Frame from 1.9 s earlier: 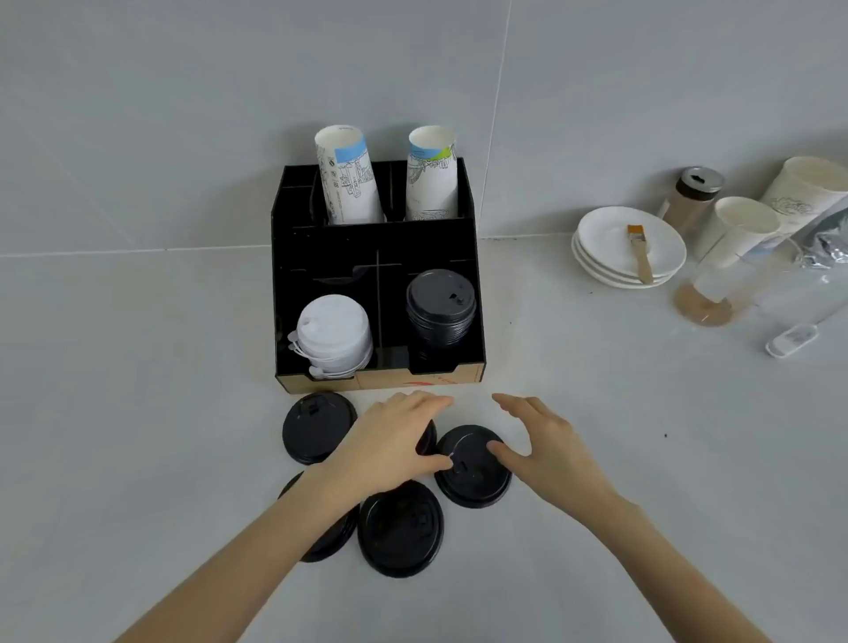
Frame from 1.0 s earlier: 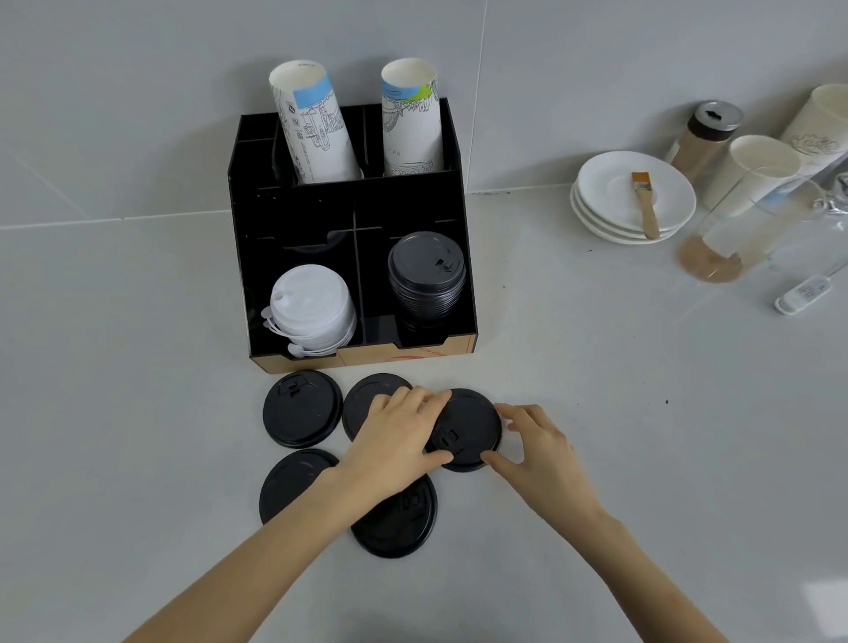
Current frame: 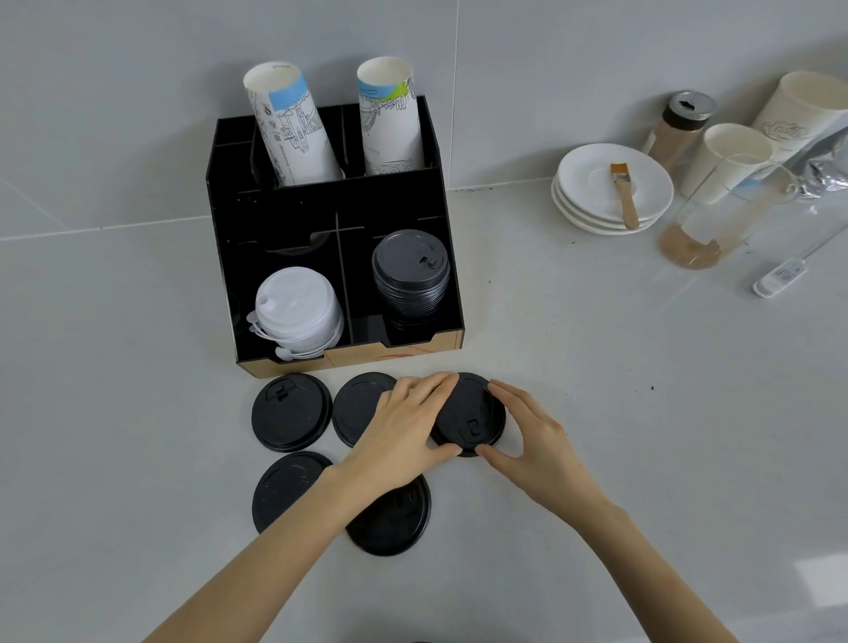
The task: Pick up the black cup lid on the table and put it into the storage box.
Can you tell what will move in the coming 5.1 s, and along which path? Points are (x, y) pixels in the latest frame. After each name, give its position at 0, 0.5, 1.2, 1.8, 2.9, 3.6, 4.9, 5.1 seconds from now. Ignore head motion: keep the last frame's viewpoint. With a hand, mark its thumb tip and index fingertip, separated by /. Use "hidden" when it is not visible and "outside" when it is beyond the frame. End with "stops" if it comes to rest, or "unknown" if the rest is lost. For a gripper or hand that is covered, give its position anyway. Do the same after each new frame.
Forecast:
black cup lid: (468, 414) (449, 389) (414, 300) (411, 247) (407, 258) stops
black cup lid: (366, 407) (366, 407) (366, 407) (366, 407) (366, 407) (366, 407) (387, 349) (402, 316)
left hand: (466, 437)/(460, 362) (461, 417)/(428, 338) (418, 320)/(379, 253) (419, 276)/(378, 223) (398, 294)/(372, 243) (365, 406)/(353, 358) (390, 382)/(370, 323) (409, 344)/(379, 289)
right hand: (475, 440)/(483, 377) (462, 421)/(480, 357) (434, 319)/(445, 260) (433, 274)/(438, 230) (438, 289)/(439, 243) (390, 415)/(387, 366) (413, 369)/(414, 310) (426, 336)/(427, 276)

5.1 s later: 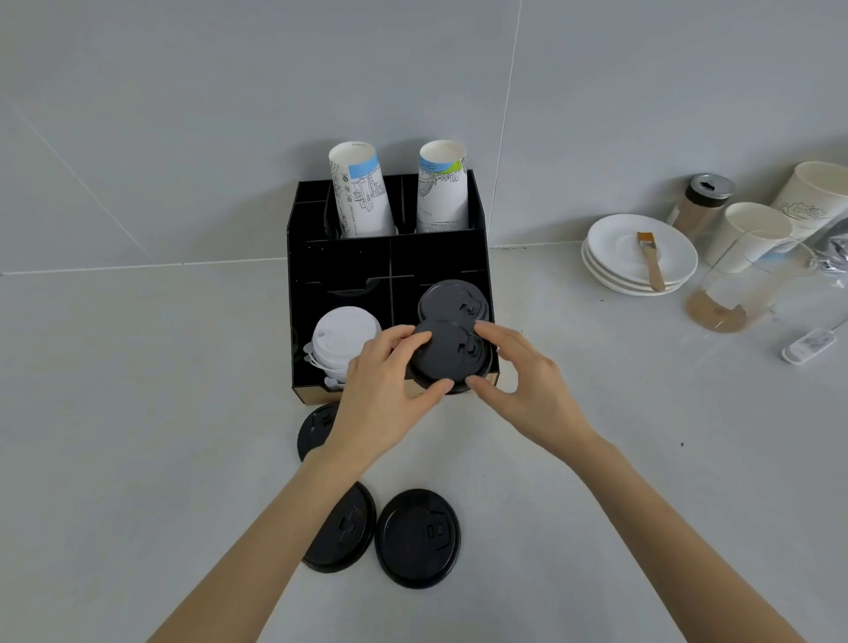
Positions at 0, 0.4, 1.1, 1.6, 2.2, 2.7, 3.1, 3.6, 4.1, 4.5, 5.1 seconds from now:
black cup lid: (449, 354) (452, 302) stops
black cup lid: (417, 538) (417, 538) (417, 538) (417, 538) (417, 538) (417, 538) (417, 538) (418, 536) (420, 526) (435, 466) (452, 364)
left hand: (453, 379)/(428, 329) (449, 324)/(427, 284) (450, 324)/(432, 289) (447, 329)/(432, 291) (426, 349)/(415, 308) (401, 460)/(396, 414) (406, 529)/(401, 463) (402, 583)/(409, 492) (409, 569)/(411, 480) (422, 503)/(416, 426) (432, 385)/(425, 335)
right hand: (468, 374)/(472, 321) (471, 321)/(477, 275) (469, 323)/(477, 285) (474, 329)/(479, 290) (473, 355)/(473, 312) (454, 445)/(450, 397) (444, 524)/(440, 460) (441, 552)/(432, 487) (442, 544)/(433, 481) (456, 490)/(455, 432) (470, 386)/(474, 336)

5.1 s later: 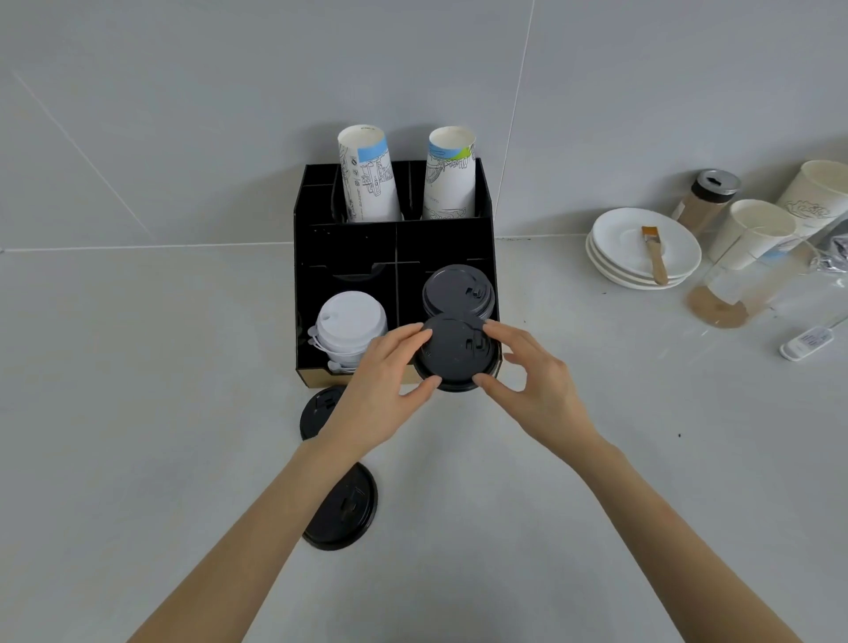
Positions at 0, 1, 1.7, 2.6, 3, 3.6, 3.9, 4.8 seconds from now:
black cup lid: (457, 350) (459, 291) stops
black cup lid: (327, 414) (327, 414) (327, 414) (327, 414) (331, 420) (354, 423) (355, 423) (411, 382)
left hand: (438, 369)/(431, 319) (443, 304)/(438, 271) (439, 320)/(433, 279) (322, 410)/(316, 375) (318, 437)/(306, 405) (368, 446)/(342, 391) (372, 444)/(345, 388) (408, 405)/(388, 336)
right hand: (475, 371)/(480, 322) (474, 305)/(481, 270) (472, 310)/(482, 265) (361, 412)/(351, 371) (356, 428)/(345, 391) (386, 445)/(376, 408) (389, 445)/(378, 407) (431, 407)/(433, 353)

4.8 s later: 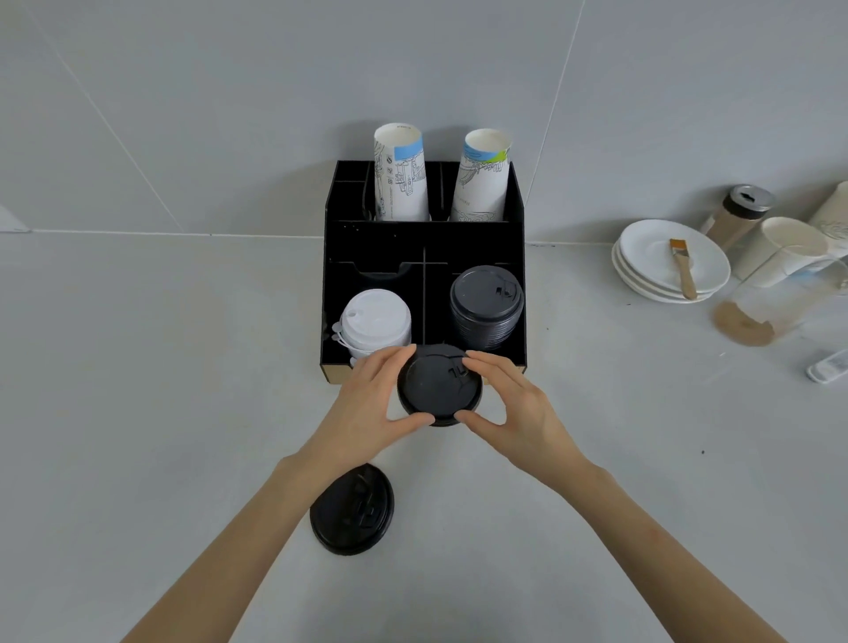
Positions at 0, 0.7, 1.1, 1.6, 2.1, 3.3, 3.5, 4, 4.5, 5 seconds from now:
black cup lid: (439, 383) (476, 306) (482, 293) (484, 297) (484, 294) (488, 287) stops
black cup lid: (351, 509) (351, 509) (351, 509) (351, 509) (351, 509) (351, 509) (352, 510) (369, 486) (418, 398) (462, 318)
left hand: (435, 407)/(418, 336) (463, 322)/(453, 275) (476, 307)/(464, 261) (483, 309)/(470, 264) (472, 310)/(460, 261) (348, 530)/(336, 460) (347, 545)/(337, 463) (360, 525)/(351, 441) (419, 425)/(390, 362) (461, 338)/(439, 281)
right hand: (457, 409)/(461, 356) (490, 329)/(506, 284) (487, 312)/(506, 275) (488, 316)/(511, 283) (493, 315)/(514, 271) (374, 523)/(371, 455) (370, 530)/(366, 466) (390, 502)/(387, 446) (434, 425)/(440, 372) (481, 341)/(492, 294)

